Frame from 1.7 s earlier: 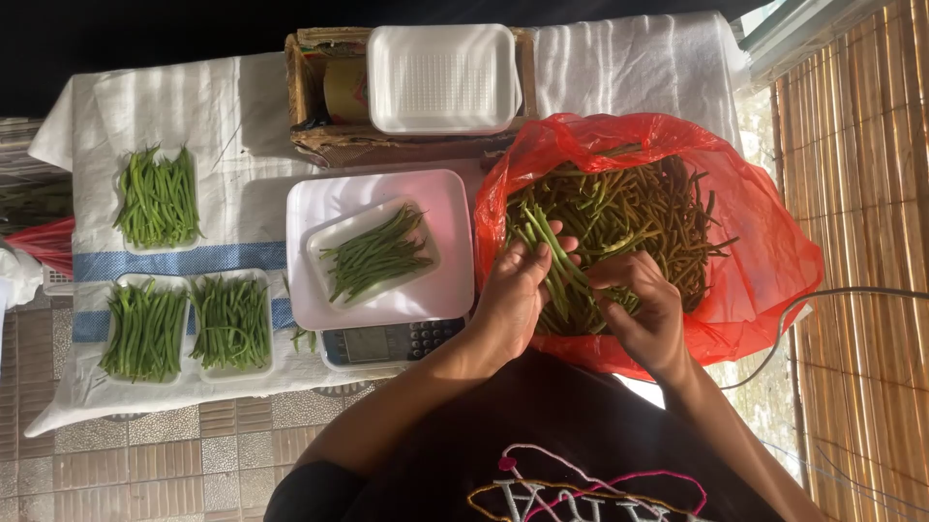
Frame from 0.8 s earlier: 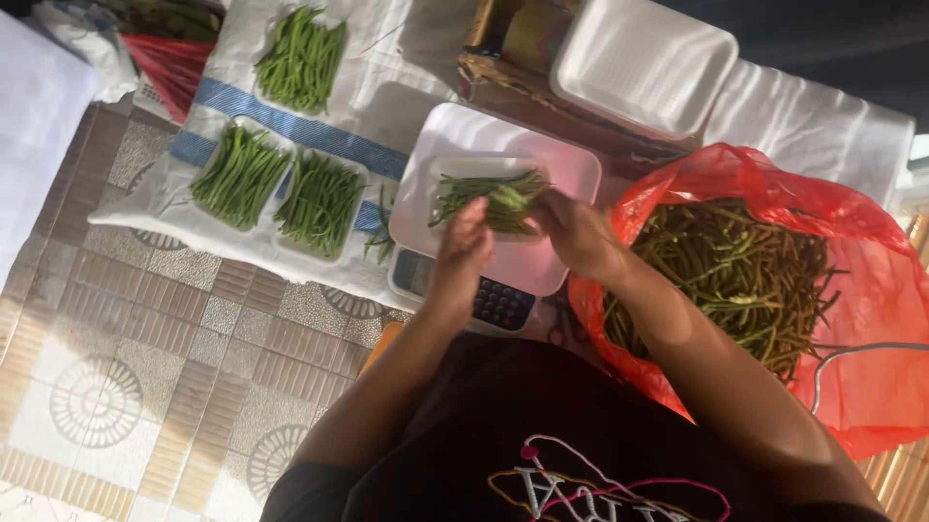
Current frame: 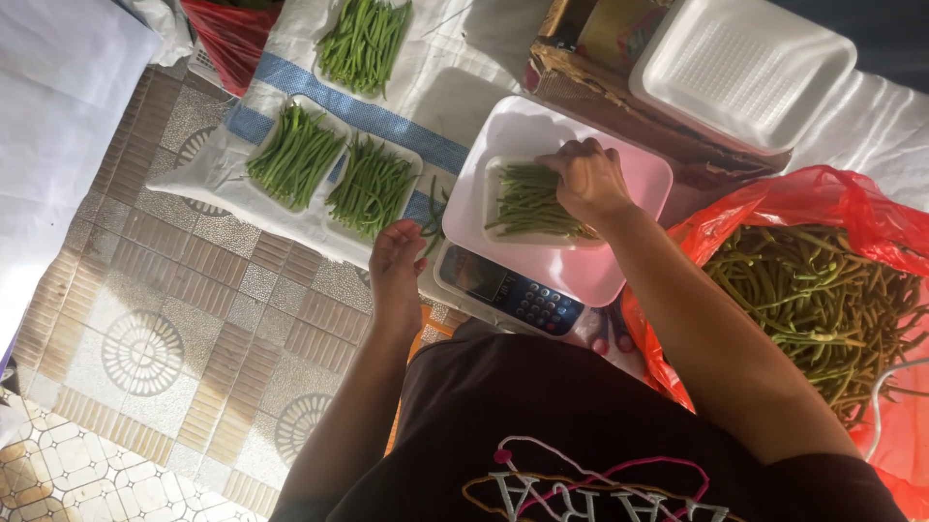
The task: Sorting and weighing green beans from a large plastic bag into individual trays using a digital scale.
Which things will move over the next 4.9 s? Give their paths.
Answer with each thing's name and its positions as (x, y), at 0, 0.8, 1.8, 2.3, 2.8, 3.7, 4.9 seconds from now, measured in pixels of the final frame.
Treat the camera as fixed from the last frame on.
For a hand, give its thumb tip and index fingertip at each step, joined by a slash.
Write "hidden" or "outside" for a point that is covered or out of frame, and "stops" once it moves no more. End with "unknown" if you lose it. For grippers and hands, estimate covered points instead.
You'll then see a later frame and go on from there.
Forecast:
left hand: (420, 240)/(414, 226) (493, 225)/(469, 199) (562, 261)/(550, 232) (597, 258)/(592, 229) (589, 265)/(584, 239) (595, 269)/(595, 246) (678, 309)/(685, 299)
right hand: (566, 170)/(545, 167) (761, 264)/(755, 260) (894, 281)/(884, 293) (896, 339)/(888, 323) (774, 311)/(835, 311) (847, 360)/(880, 356) (778, 388)/(782, 386)

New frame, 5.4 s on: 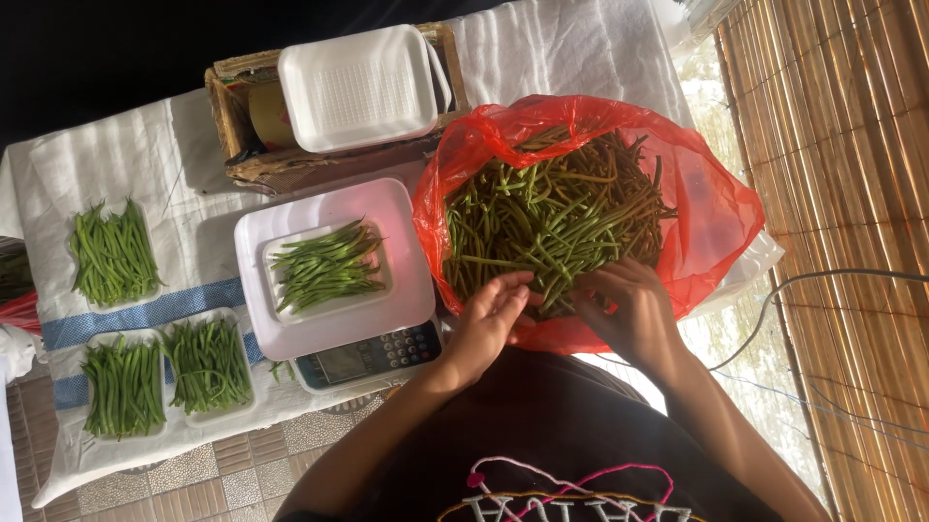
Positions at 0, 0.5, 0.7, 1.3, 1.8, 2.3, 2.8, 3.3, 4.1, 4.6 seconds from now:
bunch of green beans: hidden (496, 252) (502, 260) (530, 277) (492, 278) (508, 246) (495, 267) (514, 276) (482, 273) (490, 280)
left hand: (520, 289)/(530, 278) (477, 238)/(487, 235) (492, 248)/(497, 245) (530, 275)/(539, 263) (494, 266)/(501, 263) (521, 257)/(523, 248) (487, 250)/(496, 247) (504, 255)/(515, 248) (466, 249)/(478, 233) (478, 262)/(488, 242)
right hand: (569, 295)/(575, 292) (601, 299)/(605, 300) (625, 275)/(622, 270) (551, 286)/(541, 295) (569, 193)/(568, 193) (522, 246)/(521, 244) (630, 210)/(629, 204) (604, 234)/(604, 237) (610, 239)/(597, 233) (667, 192)/(653, 190)

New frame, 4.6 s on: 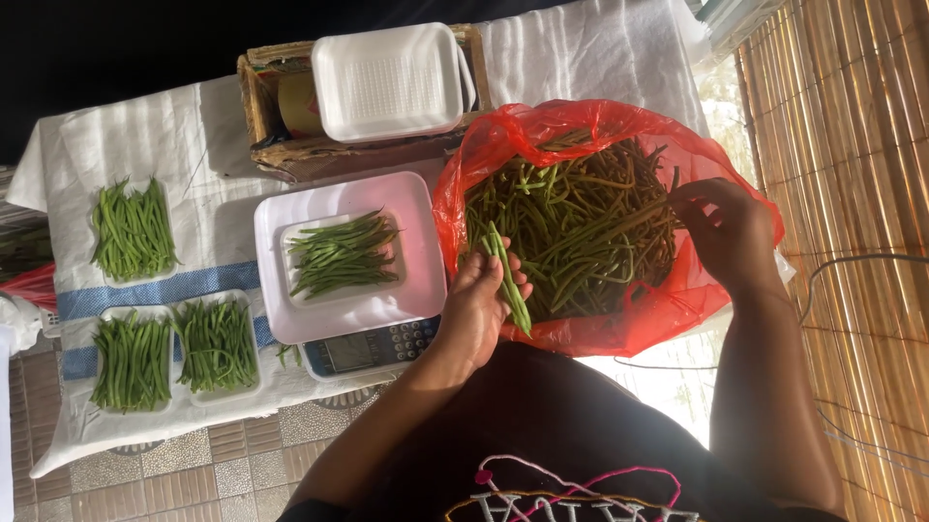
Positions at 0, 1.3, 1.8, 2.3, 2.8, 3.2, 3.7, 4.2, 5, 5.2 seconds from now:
bunch of green beans: (507, 278) (515, 280) (519, 258) (525, 253) (530, 253) (511, 248) (403, 295) (335, 257) hidden hidden
left hand: (497, 260)/(507, 241) (504, 250)/(513, 241) (518, 262)/(528, 250) (514, 260)/(524, 248) (527, 268)/(533, 250) (520, 268)/(520, 246) (391, 283)/(398, 271) (317, 353)/(318, 333) (252, 385)/(249, 379) (244, 384)/(237, 380)
right hand: (686, 204)/(672, 201) (543, 327)/(543, 326) (522, 267)/(535, 238) (526, 258)/(533, 247) (521, 242)/(530, 251) (509, 249)/(514, 222) (398, 291)/(384, 288) (349, 247)/(356, 238) (333, 249)/(313, 220) (396, 204)/(394, 179)

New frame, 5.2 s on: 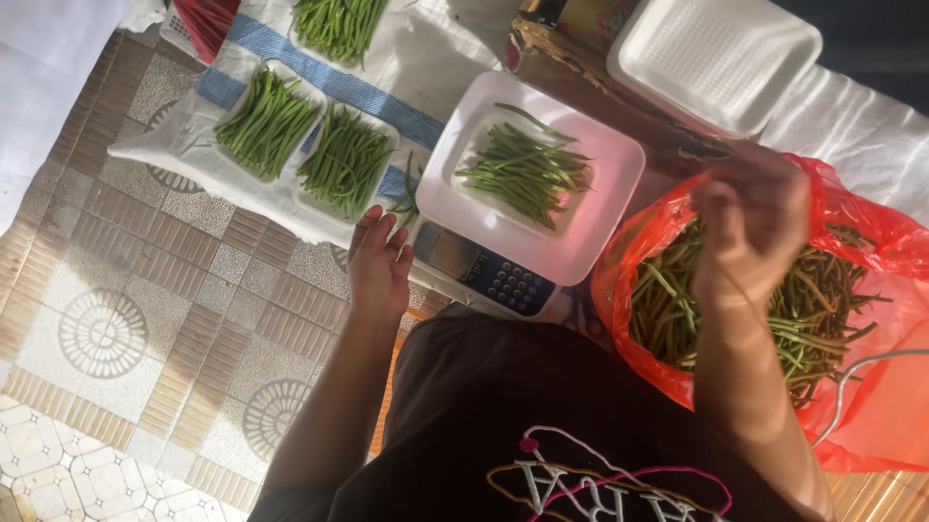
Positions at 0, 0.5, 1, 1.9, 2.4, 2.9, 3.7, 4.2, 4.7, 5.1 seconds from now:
single green bean: (534, 120) (534, 120) (537, 117) (544, 148) hidden hidden hidden hidden hidden hidden
bunch of green beans: hidden hidden hidden hidden hidden hidden hidden (767, 323) (720, 313) (683, 299)
left hand: (384, 220)/(377, 212) (512, 123)/(530, 115) (495, 112)/(514, 116) (513, 134)/(519, 148) (537, 144)/(547, 144) (526, 140)/(536, 143) (694, 207)/(715, 190) (758, 336)/(750, 357) (711, 318)/(704, 335) (701, 286)/(708, 303)
right hand: (715, 182)/(739, 159) (912, 333)/(926, 333) outside outside (899, 383)/(909, 363) (824, 362)/(826, 344) (848, 347)/(831, 340) (792, 325)/(777, 308) (758, 316)/(759, 308) (796, 321)/(804, 324)

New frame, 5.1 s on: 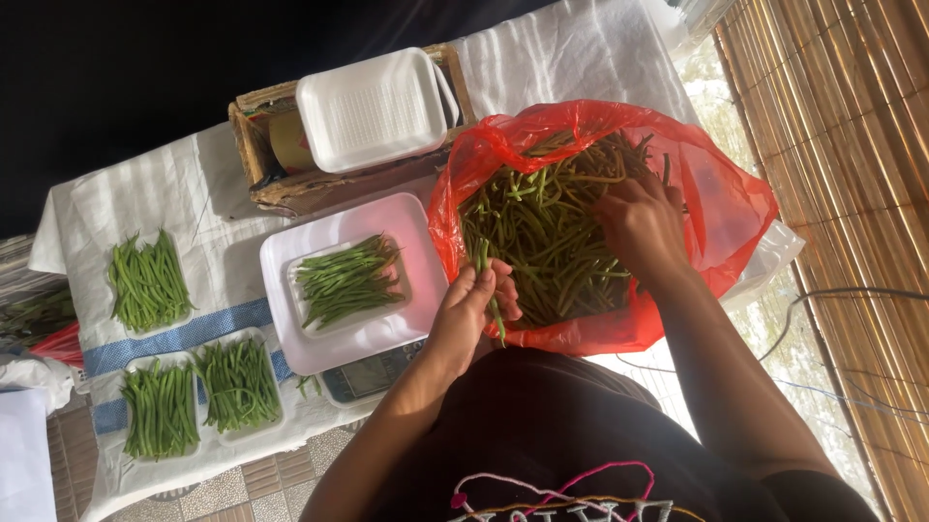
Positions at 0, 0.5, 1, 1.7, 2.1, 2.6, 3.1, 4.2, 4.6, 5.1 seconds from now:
bunch of green beans: (488, 287) (502, 275) (486, 282) (495, 291) (508, 298) (496, 291) (499, 291) (498, 268) (491, 270) (510, 273)
left hand: (487, 270)/(507, 273) (493, 253)/(514, 237) (458, 263)/(479, 254) (487, 267)/(503, 261) (510, 271)/(526, 274) (505, 268)/(515, 262) (498, 265)/(511, 263) (499, 255)/(499, 236) (499, 260)/(503, 241) (525, 282)/(501, 234)
right hand: (598, 215)/(604, 212) (555, 291)/(551, 283) (522, 302)/(516, 309) (594, 224)/(598, 228) (535, 276)/(533, 289) (622, 209)/(601, 201) (613, 201)/(611, 210) (541, 291)/(538, 285) (516, 290)/(520, 290) (519, 269)/(515, 254)

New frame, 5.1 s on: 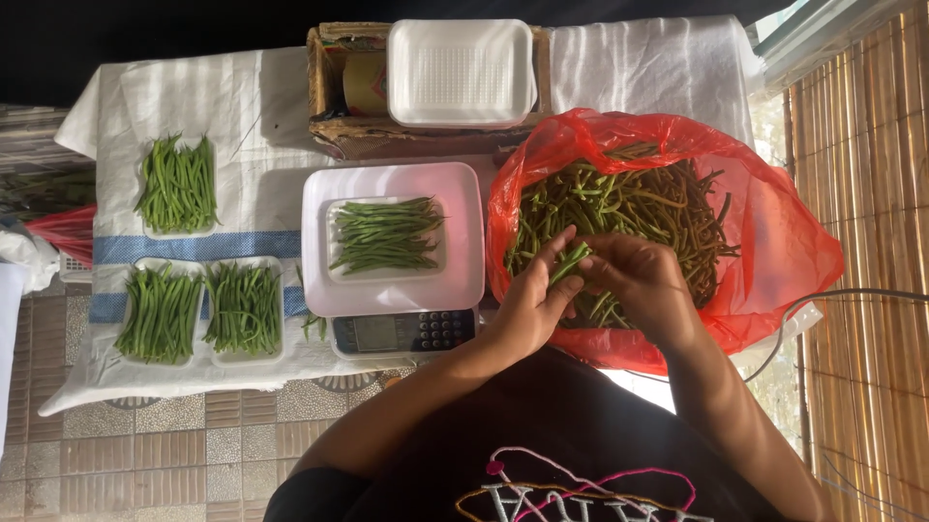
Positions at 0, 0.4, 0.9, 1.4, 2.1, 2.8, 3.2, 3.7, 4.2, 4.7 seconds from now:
bunch of green beans: (568, 265) (544, 254) (475, 272) (398, 284) (361, 239) (371, 237) hidden hidden hidden hidden
left hand: (580, 278)/(567, 225) (568, 271)/(563, 236) (476, 248)/(488, 238) (384, 280)/(406, 264) (362, 258)/(331, 226) (372, 260)/(345, 221) (313, 245)/(283, 216) (503, 243)/(510, 233) (525, 261)/(543, 260) (560, 268)/(581, 268)
right hand: (580, 263)/(577, 248) (547, 242)/(547, 246) (490, 240)/(487, 207) (407, 298)/(413, 309) (392, 244)/(380, 221) (401, 260)/(366, 215) (398, 244)/(381, 193) (787, 238)/(787, 223) (662, 232)/(659, 222) (618, 252)/(614, 259)

